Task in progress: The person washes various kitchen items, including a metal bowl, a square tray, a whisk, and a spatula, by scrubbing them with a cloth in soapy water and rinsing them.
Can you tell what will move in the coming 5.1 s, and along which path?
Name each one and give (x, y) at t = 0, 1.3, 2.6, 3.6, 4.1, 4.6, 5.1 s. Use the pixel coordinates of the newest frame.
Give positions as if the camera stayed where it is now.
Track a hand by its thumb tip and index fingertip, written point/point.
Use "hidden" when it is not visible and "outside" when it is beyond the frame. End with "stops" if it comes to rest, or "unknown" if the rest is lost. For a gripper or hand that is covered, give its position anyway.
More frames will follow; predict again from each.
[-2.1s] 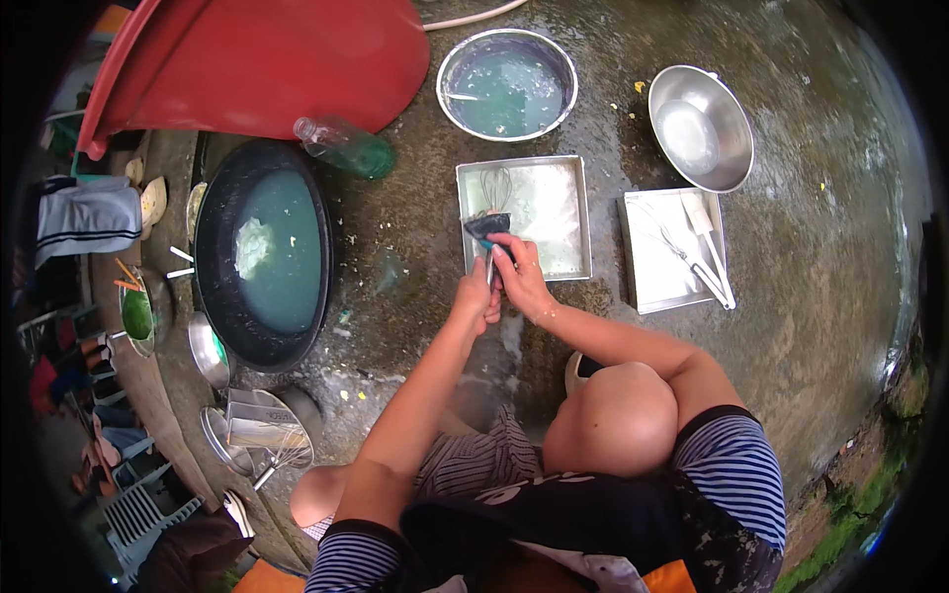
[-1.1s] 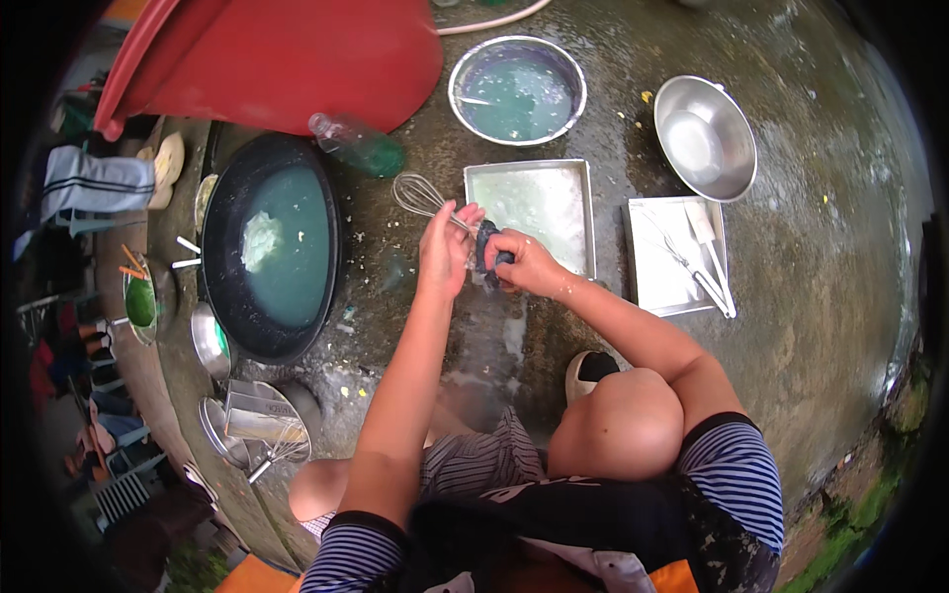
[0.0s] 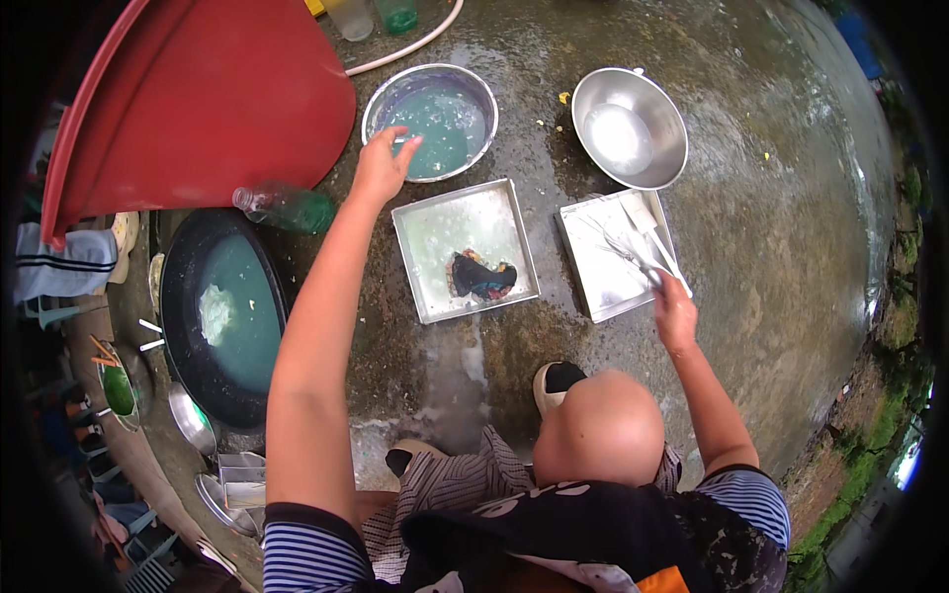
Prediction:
dark multicolored scrubbing cloth: (482, 276) (465, 260) (466, 267) (449, 281) (485, 276) (485, 276) (449, 246)
metal fork: (406, 139) (467, 250) (458, 285) (427, 250) (469, 220) (574, 241) (600, 235)
left hand: (421, 138)/(408, 132) (455, 284)/(463, 294) (454, 291)/(456, 306) (429, 241)/(443, 245) (460, 233)/(465, 224) (451, 282)/(448, 260) (425, 292)/(415, 274)
right hand: (652, 289)/(655, 268) (460, 272)/(457, 251) (469, 271)/(463, 260) (459, 290)/(449, 288) (529, 254)/(517, 246) (561, 272)/(547, 253) (464, 275)/(450, 255)

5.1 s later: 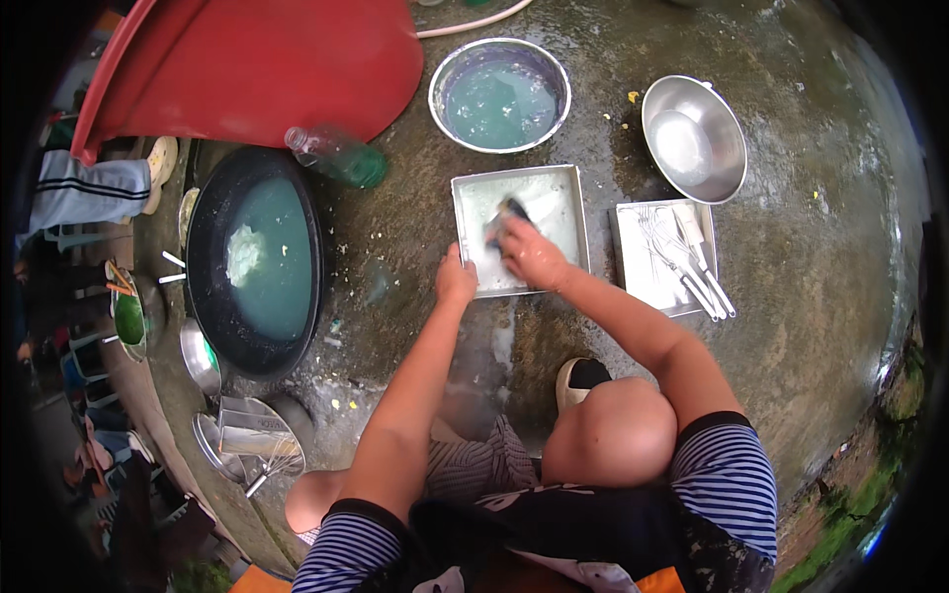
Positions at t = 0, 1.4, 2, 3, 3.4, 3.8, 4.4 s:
dark multicolored scrubbing cloth: (507, 222) (533, 224) (577, 264) (580, 266) (519, 234) (526, 243) (539, 239)
square metal tray: (520, 230) (566, 266) (562, 263) (559, 267) (564, 265) stops
left hand: (472, 264)/(465, 244) (485, 274)/(491, 251) (485, 281)/(489, 240) (494, 294)/(487, 265) (500, 291)/(490, 272) stops
right hand: (516, 254)/(506, 232) (533, 218)/(541, 195) (575, 253)/(570, 248) (584, 260)/(585, 249) (530, 223)/(531, 202) (520, 233)/(516, 222) (544, 225)/(537, 221)

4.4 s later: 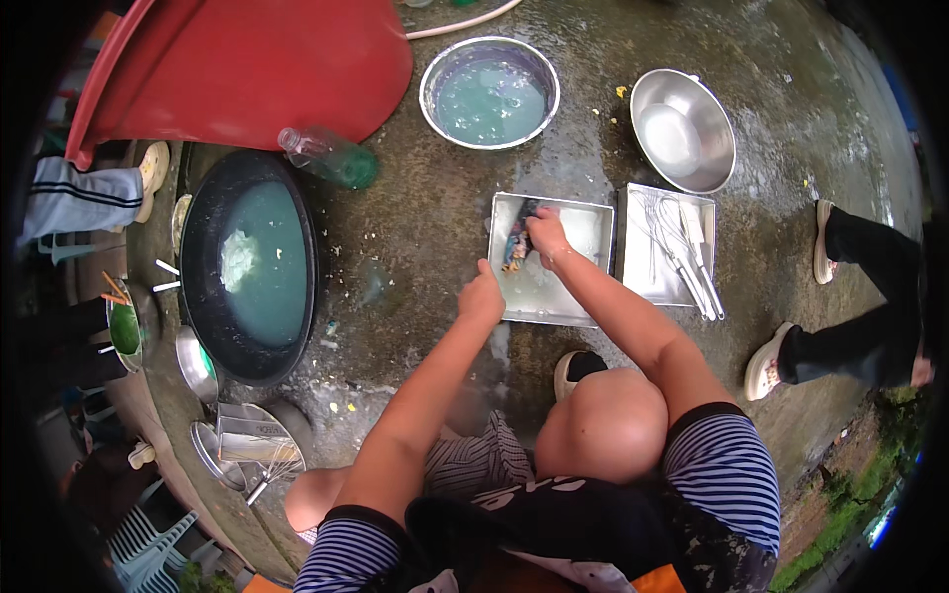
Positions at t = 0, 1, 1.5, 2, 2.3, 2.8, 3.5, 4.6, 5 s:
dark multicolored scrubbing cloth: (520, 236) (489, 231) (507, 225) (505, 221) (499, 248) (497, 224) (497, 212) (468, 272) (482, 239)
square metal tray: (550, 259) (548, 259) (543, 260) (545, 261) (536, 261) (541, 259) (536, 257) (532, 252) (529, 249)
left hand: (489, 293)/(476, 267) (489, 291)/(476, 265) (481, 286)/(471, 269) (482, 288)/(472, 266) (472, 290)/(465, 267) (469, 289)/(463, 269) (469, 289)/(463, 270) (445, 271)/(440, 255) (483, 293)/(477, 275)
right hand: (524, 221)/(517, 217) (496, 221)/(484, 206) (517, 245)/(519, 209) (497, 241)/(498, 215) (519, 271)/(501, 255) (493, 224)/(491, 204) (498, 225)/(497, 210) (478, 288)/(465, 280) (495, 264)/(481, 253)

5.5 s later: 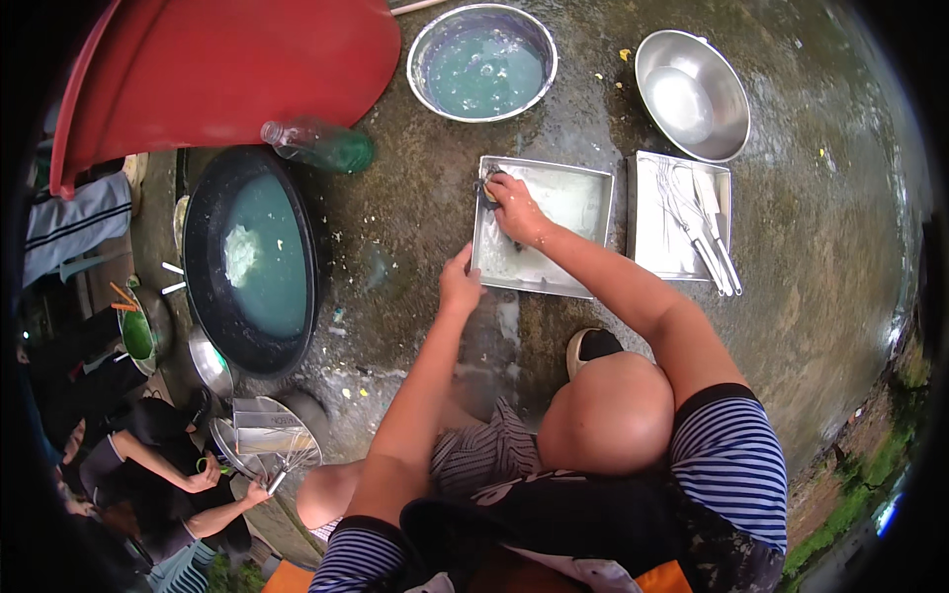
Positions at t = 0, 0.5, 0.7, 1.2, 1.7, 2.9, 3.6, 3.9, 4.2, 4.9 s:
dark multicolored scrubbing cloth: (492, 190) (478, 242) (500, 225) (502, 221) (497, 208) (498, 229) (545, 211) (554, 228) (538, 269) (538, 269)
round metal bowl with purple residue: (482, 62) (482, 62) (482, 62) (482, 62) (482, 62) (482, 62) (482, 62) (489, 74) (464, 117) outside
left hand: (483, 271)/(478, 244) (460, 243)/(461, 233) (456, 239)/(456, 233) (458, 233)/(465, 237) (465, 229)/(470, 229) (487, 276)/(489, 276) (471, 122)/(461, 120) (473, 131)/(464, 126) (436, 177)/(424, 164) outside/(399, 8)
right hand: (511, 205)/(498, 185) (485, 251)/(472, 248) (495, 252)/(489, 250) (508, 238)/(494, 238) (500, 213)/(487, 200) (523, 247)/(497, 222) (547, 241)/(522, 210) (537, 245)/(515, 207) (523, 200)/(519, 164) outside

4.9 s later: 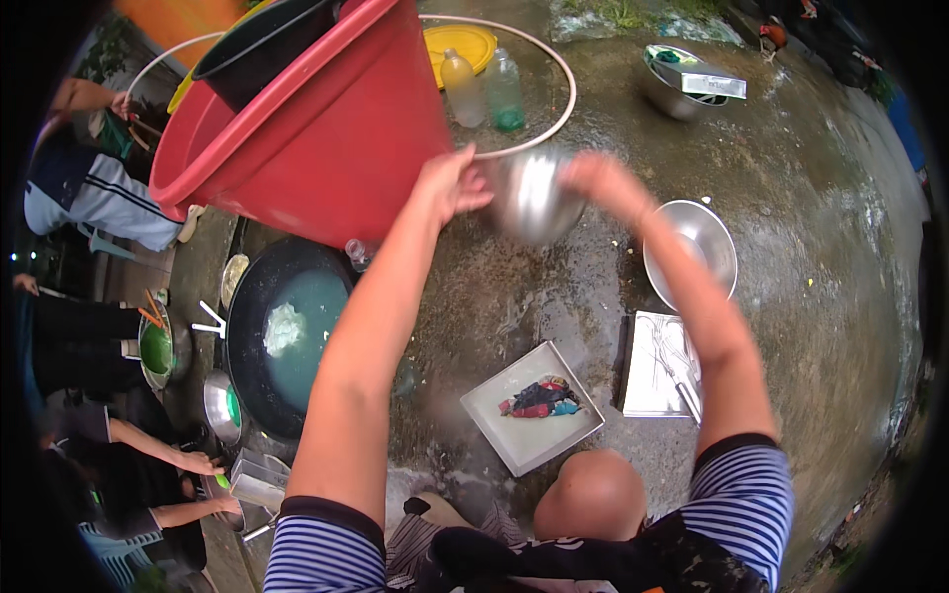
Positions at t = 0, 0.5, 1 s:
round metal bowl with purple residue: (534, 193) (589, 31) (510, 283)
left hand: (466, 160)/(464, 169) (458, 218)/(469, 229) (485, 317)/(481, 299)
right hand: (559, 174)/(561, 180) (608, 42)/(623, 45) (533, 347)/(537, 335)

